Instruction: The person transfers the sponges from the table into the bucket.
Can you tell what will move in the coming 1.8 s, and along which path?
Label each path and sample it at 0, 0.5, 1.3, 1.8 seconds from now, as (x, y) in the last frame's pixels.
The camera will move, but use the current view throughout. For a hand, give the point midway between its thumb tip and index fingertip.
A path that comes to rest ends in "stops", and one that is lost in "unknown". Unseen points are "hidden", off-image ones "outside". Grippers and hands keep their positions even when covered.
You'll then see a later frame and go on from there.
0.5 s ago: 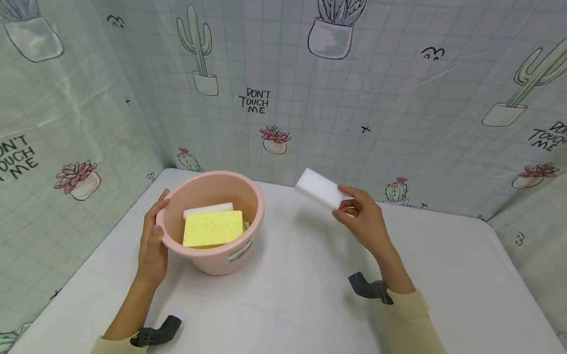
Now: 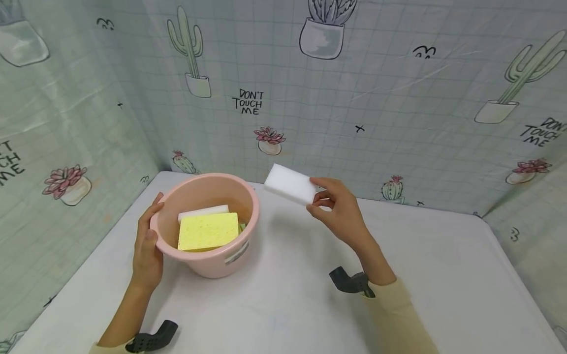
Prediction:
white rectangular sponge: (291, 185) (258, 187) (211, 209) (209, 211)
right hand: (308, 195) (278, 196) (233, 207) (231, 208)

